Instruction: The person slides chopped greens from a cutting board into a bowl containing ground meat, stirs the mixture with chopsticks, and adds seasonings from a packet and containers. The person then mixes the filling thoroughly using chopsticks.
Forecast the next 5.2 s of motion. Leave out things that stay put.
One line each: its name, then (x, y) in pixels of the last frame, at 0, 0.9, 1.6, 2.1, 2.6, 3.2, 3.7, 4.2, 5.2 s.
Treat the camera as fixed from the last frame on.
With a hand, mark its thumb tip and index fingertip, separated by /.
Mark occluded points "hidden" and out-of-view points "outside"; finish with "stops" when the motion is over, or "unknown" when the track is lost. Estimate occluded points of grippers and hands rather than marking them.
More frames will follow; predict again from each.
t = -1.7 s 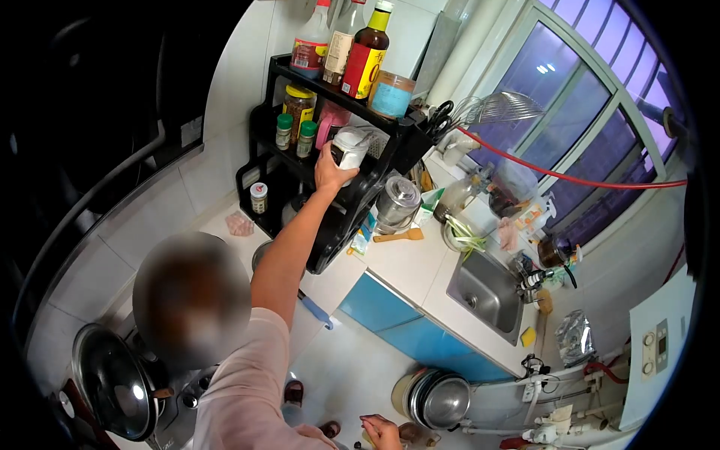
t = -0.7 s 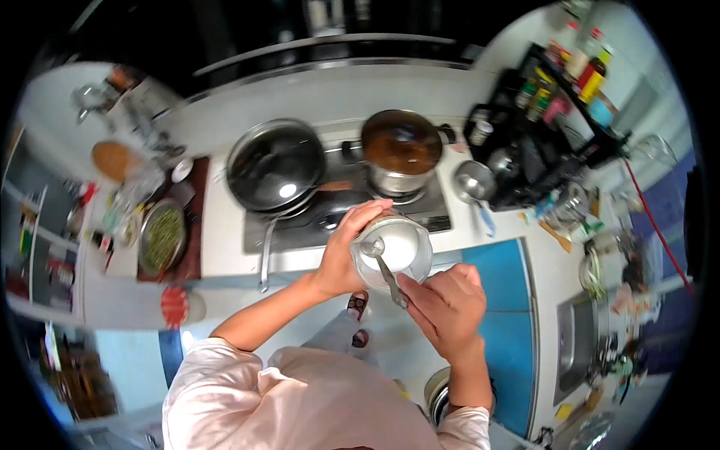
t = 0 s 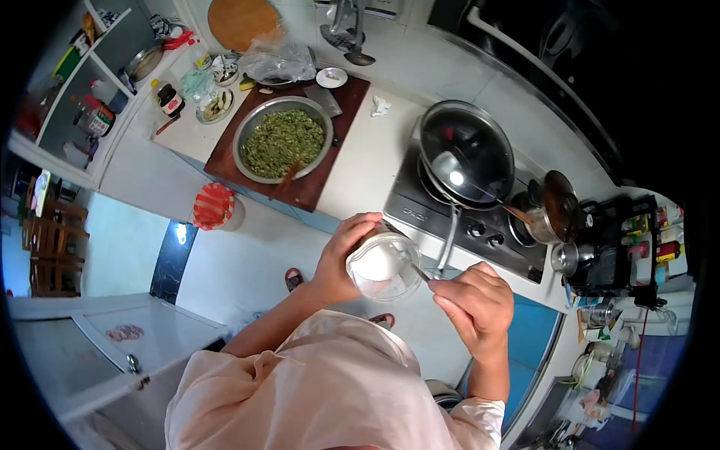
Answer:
open jar of white seasoning: (382, 263) (267, 143) (227, 119) (210, 117) (200, 111) (201, 104) (204, 106) (200, 108) (203, 117)
small metal spoon: (414, 267) (265, 122) (227, 111) (213, 114) (251, 134) (272, 143) (265, 140) (280, 137) (257, 118)
left hand: (393, 277)/(377, 224) (264, 153)/(256, 110) (222, 125)/(227, 92) (205, 124)/(211, 92) (198, 121)/(199, 96) (199, 116)/(198, 91) (202, 119)/(202, 93) (199, 119)/(199, 94) (201, 127)/(202, 98)
right hand: (427, 302)/(433, 288) (274, 130)/(274, 120) (232, 114)/(232, 112) (217, 116)/(220, 117) (253, 141)/(256, 141) (273, 151)/(276, 151) (265, 149)/(268, 149) (279, 145)/(281, 144) (254, 129)/(256, 125)

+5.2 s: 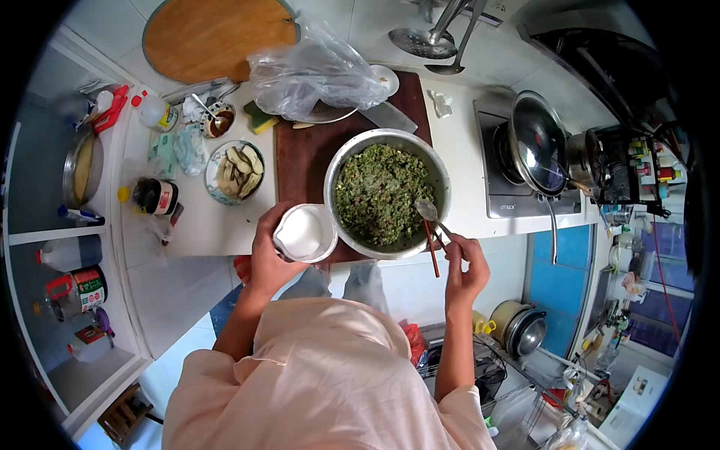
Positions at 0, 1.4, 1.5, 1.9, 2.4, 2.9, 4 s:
open jar of white seasoning: (304, 234) (617, 248) (628, 223) (642, 180) (635, 183) stops
left hand: (316, 252)/(286, 209) (625, 278)/(633, 250) (635, 252)/(640, 226) (646, 198)/(650, 180) (642, 197)/(642, 181) (643, 174)/(642, 169) (645, 176)/(644, 175)
right hand: (454, 245)/(452, 238) (595, 323)/(600, 315) (593, 321)/(596, 314) (607, 291)/(606, 288) (617, 275)/(615, 272) (613, 272)/(612, 268) (613, 268)/(612, 264)

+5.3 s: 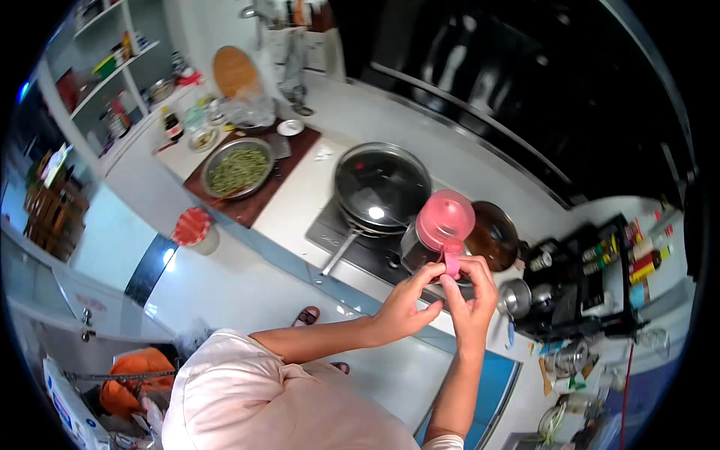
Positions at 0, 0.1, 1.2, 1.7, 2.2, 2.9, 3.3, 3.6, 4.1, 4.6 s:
glass oil jug with pink lid: (436, 233) (386, 213) (233, 144) (248, 152) (238, 140) (224, 124) (235, 128) (233, 128) (241, 129) (300, 127)
left hand: (441, 303)/(448, 266) (399, 284)/(401, 241) (217, 151)/(221, 135) (200, 148)/(201, 141) (179, 158)/(179, 154) (174, 166)/(174, 162) (174, 168)/(175, 164) (180, 164)/(181, 160) (187, 163)/(188, 159) (214, 154)/(218, 151)
right hand: (443, 278)/(455, 268) (394, 253)/(406, 244) (235, 139)/(237, 143) (251, 140)/(257, 145) (234, 130)/(242, 129) (218, 115)/(226, 110) (228, 121)/(237, 114) (228, 117)/(236, 113) (244, 115)/(249, 119) (319, 123)/(318, 130)

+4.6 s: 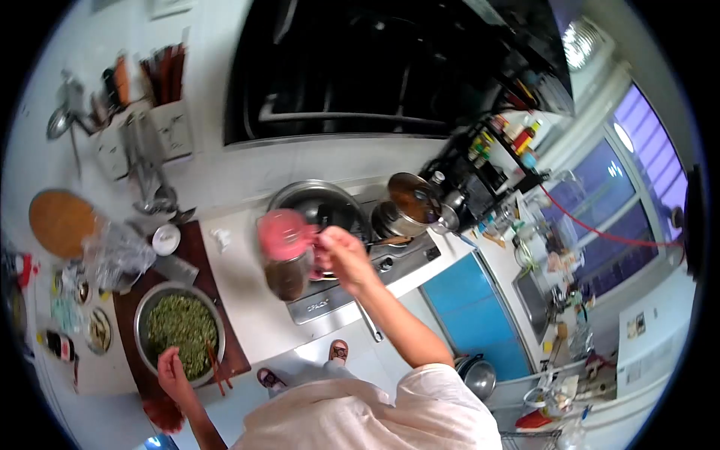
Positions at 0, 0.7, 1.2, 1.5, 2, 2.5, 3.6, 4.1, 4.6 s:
glass oil jug with pink lid: (287, 254) (509, 177) (501, 164) (501, 160) (499, 161) (504, 157) hidden hidden hidden
pair of reddish-brown chopsticks: (217, 368) (217, 368) (217, 368) (217, 368) (217, 368) (217, 368) (214, 370) (195, 338) (206, 346)
left hand: (173, 356)/(173, 350) (373, 281)/(372, 275) (415, 248)/(410, 245) (410, 250)/(409, 248) (411, 252)/(410, 250) (405, 272)/(402, 266) (191, 449)/outside (137, 381)/(142, 386) (139, 320)/(141, 324)
right hand: (321, 236)/(324, 245) (508, 173)/(508, 176) (499, 162)/(501, 165) (499, 161)/(500, 164) (498, 160)/(498, 163) (496, 160)/(502, 157) (212, 380)/(201, 370) (193, 341)/(188, 340) (201, 351)/(200, 350)

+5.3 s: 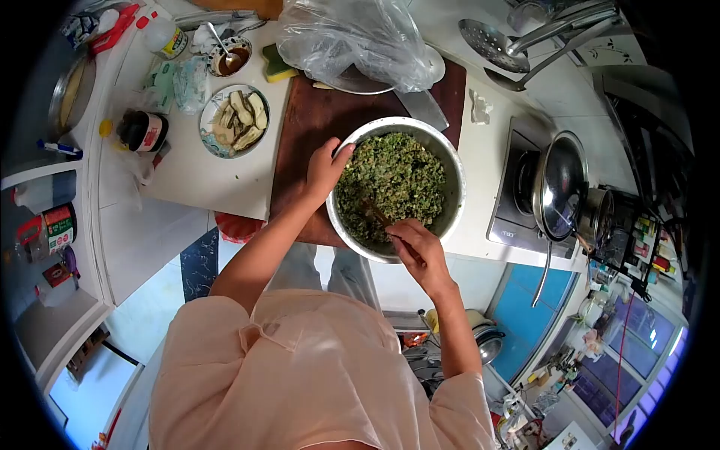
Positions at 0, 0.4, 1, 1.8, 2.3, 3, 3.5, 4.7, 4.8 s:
pair of reddish-brown chopsticks: (380, 218) (414, 193) (452, 213) (457, 208) (443, 230) (430, 187) (412, 229) (455, 211) (420, 209)
right hand: (398, 242)/(394, 230) (433, 209)/(429, 206) (468, 239)/(462, 233) (472, 227)/(467, 223) (460, 248)/(454, 246) (449, 208)/(444, 205) (437, 247)/(432, 240) (477, 222)/(470, 219) (444, 223)/(437, 220)

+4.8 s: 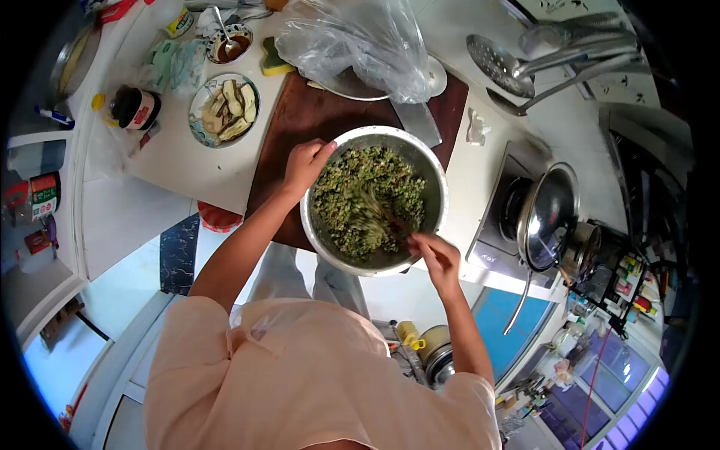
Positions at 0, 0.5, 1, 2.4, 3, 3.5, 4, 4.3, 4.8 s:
pair of reddish-brown chopsticks: (397, 225) (382, 229) (377, 217) (431, 239) (355, 226) (394, 190) (410, 199) (365, 219) (421, 197)
right hand: (421, 243)/(413, 239) (406, 244)/(399, 241) (403, 229)/(397, 224) (439, 261)/(434, 257) (372, 250)/(371, 244) (414, 207)/(408, 203) (434, 216)/(427, 210) (388, 237)/(383, 232) (440, 215)/(434, 211)

